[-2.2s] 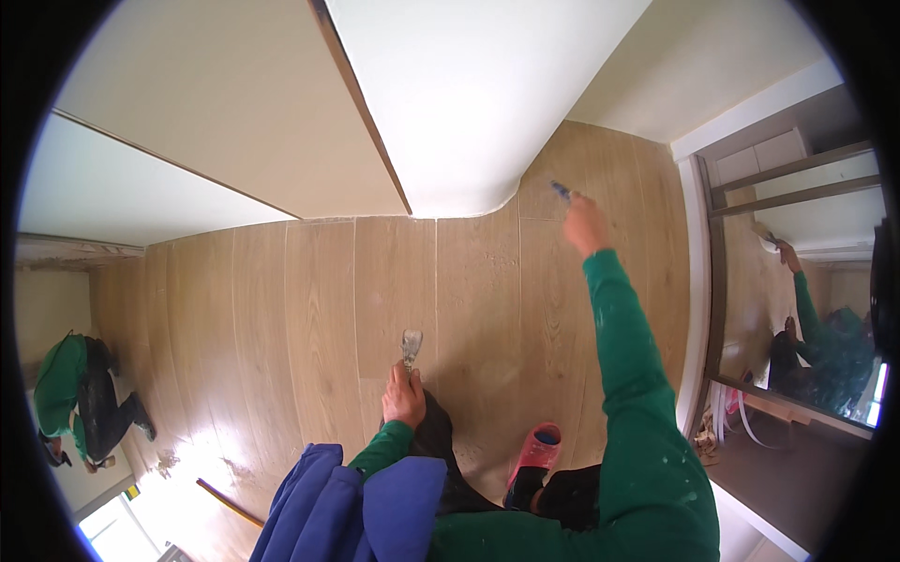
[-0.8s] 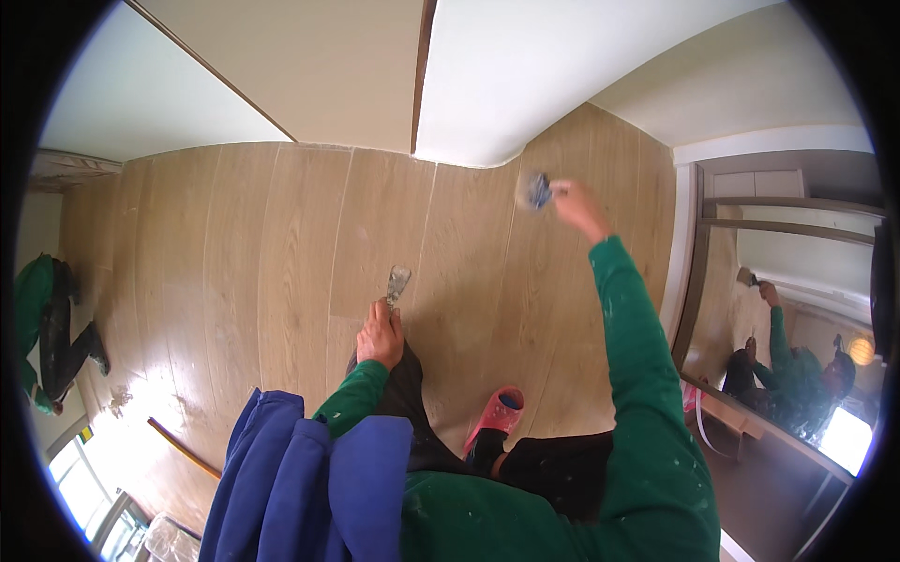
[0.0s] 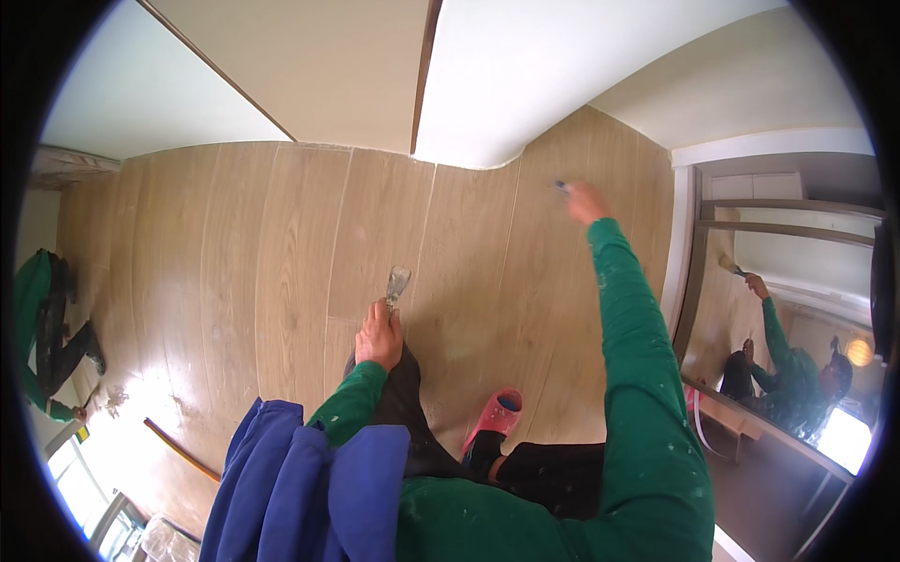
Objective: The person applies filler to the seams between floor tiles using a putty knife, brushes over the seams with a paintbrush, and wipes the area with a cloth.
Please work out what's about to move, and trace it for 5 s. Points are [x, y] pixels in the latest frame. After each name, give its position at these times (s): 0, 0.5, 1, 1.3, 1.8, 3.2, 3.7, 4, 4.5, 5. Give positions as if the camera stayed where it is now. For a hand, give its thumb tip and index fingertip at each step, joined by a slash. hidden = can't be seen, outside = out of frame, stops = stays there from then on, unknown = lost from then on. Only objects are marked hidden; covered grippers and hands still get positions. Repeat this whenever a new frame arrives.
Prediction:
metal putty knife: [395, 289] [389, 292] [400, 286] [381, 293] [376, 295] [375, 287] [285, 352] [302, 339] [276, 338] [287, 332]
paintbrush with blue and yellow handle: [562, 188] [567, 195] [515, 168] [479, 197] [501, 184] [440, 289] [475, 308] [571, 300] [517, 325] [549, 353]
left hand: [392, 315]/[381, 305] [391, 316]/[380, 305] [395, 315]/[383, 303] [384, 317]/[372, 307] [380, 318]/[367, 309] [381, 310]/[368, 301] [306, 366]/[289, 362] [324, 356]/[301, 345] [311, 355]/[286, 349] [317, 352]/[291, 343]
right hand: [566, 199]/[564, 194] [584, 198]/[574, 191] [510, 191]/[509, 185] [499, 210]/[495, 197] [531, 192]/[527, 187] [457, 308]/[458, 290] [486, 330]/[488, 317] [563, 315]/[565, 299] [524, 358]/[528, 343] [537, 376]/[543, 366]

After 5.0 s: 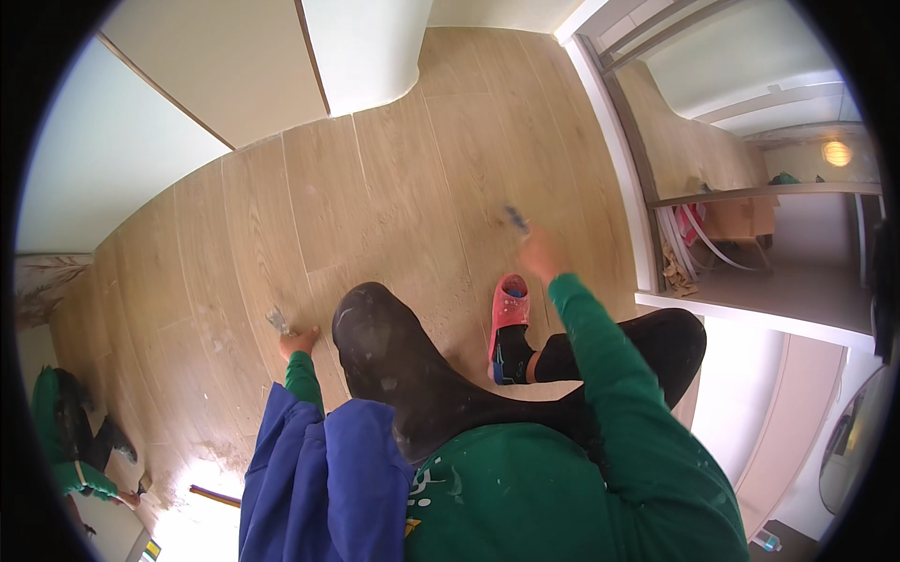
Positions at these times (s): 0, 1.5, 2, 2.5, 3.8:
metal putty knife: [280, 323] [276, 332] [273, 330] [272, 325] [431, 251]
paintbrush with blue and yellow handle: [516, 219] [477, 317] [478, 325] [609, 276] [710, 254]
left hand: [313, 330]/[288, 335] [313, 335]/[289, 342] [310, 334]/[285, 342] [307, 330]/[286, 336] [430, 265]/[423, 260]
right hand: [516, 245]/[519, 236] [490, 296]/[489, 289] [496, 345]/[492, 329] [640, 318]/[633, 293] [740, 292]/[740, 267]

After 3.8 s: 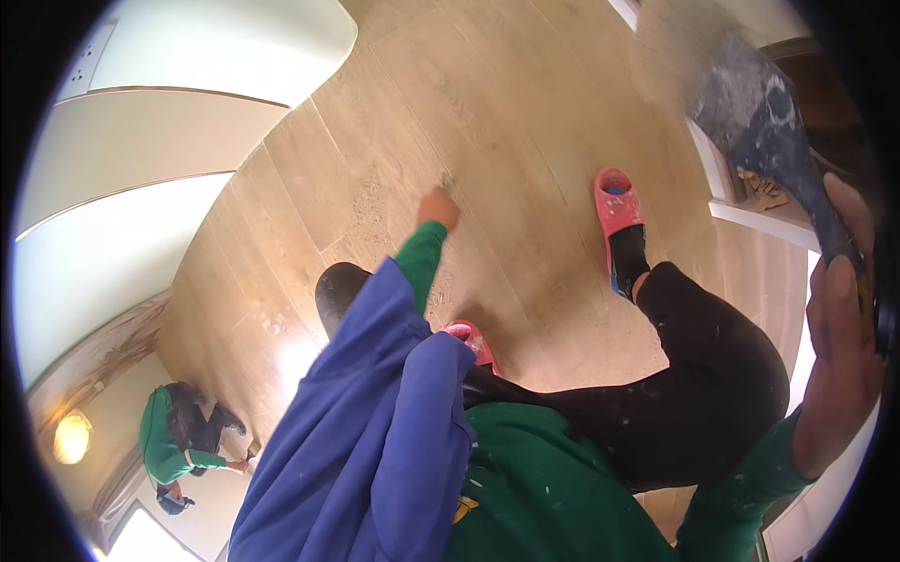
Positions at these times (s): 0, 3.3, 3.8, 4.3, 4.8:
metal putty knife: [446, 187] [513, 295] [318, 252] [338, 300] [339, 291]
paintbrush with blue and yellow handle: [759, 126] [784, 95] [430, 111] [516, 299] [536, 265]
left hand: [447, 202]/[441, 198] [508, 303]/[506, 299] [338, 251]/[325, 258] [358, 294]/[344, 304] [363, 285]/[354, 298]
right hand: [840, 238]/[837, 166] [848, 251]/[847, 186] [460, 103]/[447, 93] [540, 326]/[527, 308] [567, 290]/[548, 268]

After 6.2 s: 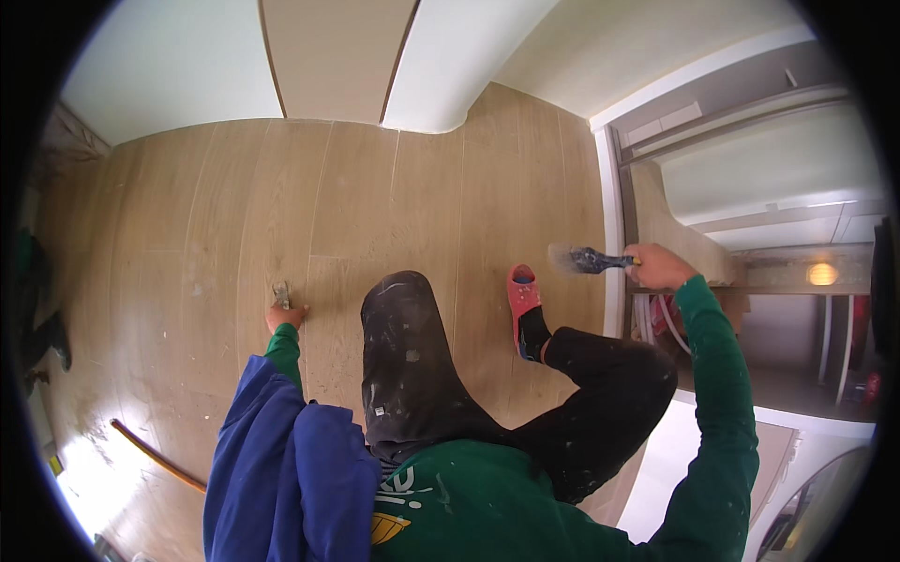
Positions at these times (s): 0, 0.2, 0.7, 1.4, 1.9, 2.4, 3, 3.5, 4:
metal putty knife: [281, 298] [270, 299] [312, 206] [383, 542] outside [572, 453] [572, 405] stops
paintbrush with blue and yellow handle: [591, 260] [563, 251] [490, 147] hidden hidden [445, 143] [464, 410] [518, 382] [553, 398]
left hand: [303, 307]/[284, 306] [284, 303]/[280, 314] [316, 213]/[310, 214] [391, 513]/[385, 512] outside [570, 448]/[573, 444] [566, 404]/[569, 399] [570, 386]/[576, 390] [571, 390]/[578, 394]
right hand: [629, 272]/[631, 268] [599, 259]/[598, 253] [481, 169]/[482, 157] [469, 183]/[475, 173] [475, 176]/[484, 168] [433, 156]/[439, 150] [461, 400]/[454, 405] [528, 377]/[526, 379] [557, 393]/[556, 396]

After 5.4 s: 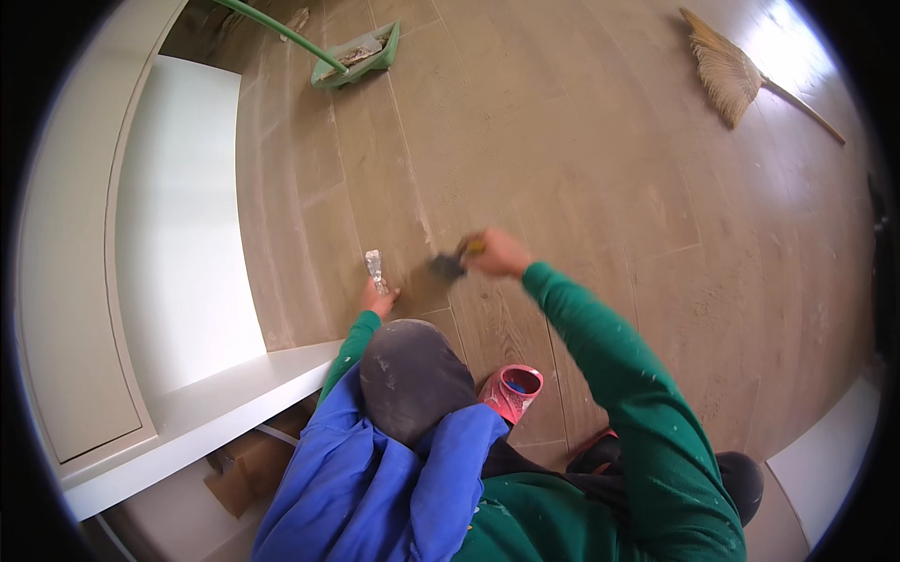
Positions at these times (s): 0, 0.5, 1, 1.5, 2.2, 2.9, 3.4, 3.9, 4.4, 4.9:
metal putty knife: [375, 273] [374, 270] [369, 241] [565, 198] [575, 174] [597, 264] [571, 177] [588, 241] [576, 184] [573, 186]
paintbrush with blue and yellow handle: [450, 264] [489, 316] [606, 344] [757, 213] [777, 249] [772, 239] [768, 238] [767, 233] [765, 232] [761, 228]
left hand: [399, 290]/[384, 282] [396, 287]/[382, 279] [379, 254]/[369, 249] [565, 204]/[561, 207] [572, 180]/[572, 181] [601, 272]/[595, 273] [573, 182]/[572, 190] [589, 241]/[584, 245] [580, 195]/[573, 196] [577, 192]/[571, 197]
right hand: [469, 262]/[461, 252] [505, 313]/[498, 301] [625, 348]/[615, 335] [770, 224]/[766, 213] [784, 258]/[780, 251] [777, 249]/[775, 241] [771, 256]/[771, 245] [770, 247]/[769, 237] stops

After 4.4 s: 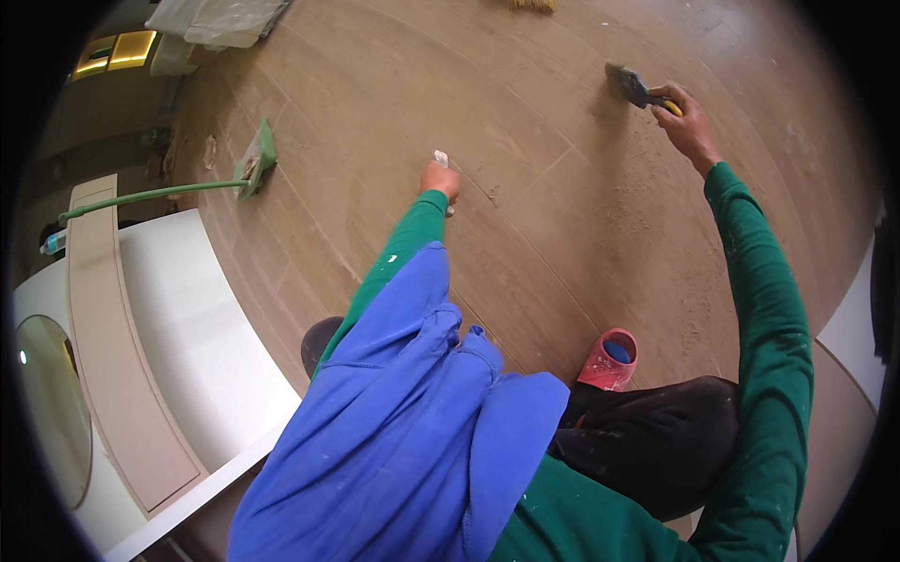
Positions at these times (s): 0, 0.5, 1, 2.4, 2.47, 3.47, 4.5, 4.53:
metal putty knife: [443, 169] [436, 173] [505, 235] [550, 141] [547, 135] [582, 214] [590, 185] [588, 189]
paintbrush with blue and yellow handle: [636, 91] [627, 90] [632, 88] [683, 103] [677, 109] [528, 353] stops
left hand: [450, 176]/[448, 179] [442, 176]/[442, 183] [512, 240]/[504, 239] [548, 144]/[543, 142] [536, 138]/[531, 139] [400, 212]/[390, 200] [400, 227]/[391, 213] [400, 227]/[391, 213]
right hand: [654, 106]/[652, 94] [649, 105]/[645, 92] [650, 98]/[645, 86] [698, 115]/[695, 106] [687, 121]/[683, 113] [583, 210]/[582, 208] [582, 170]/[592, 173] [576, 176]/[587, 179]

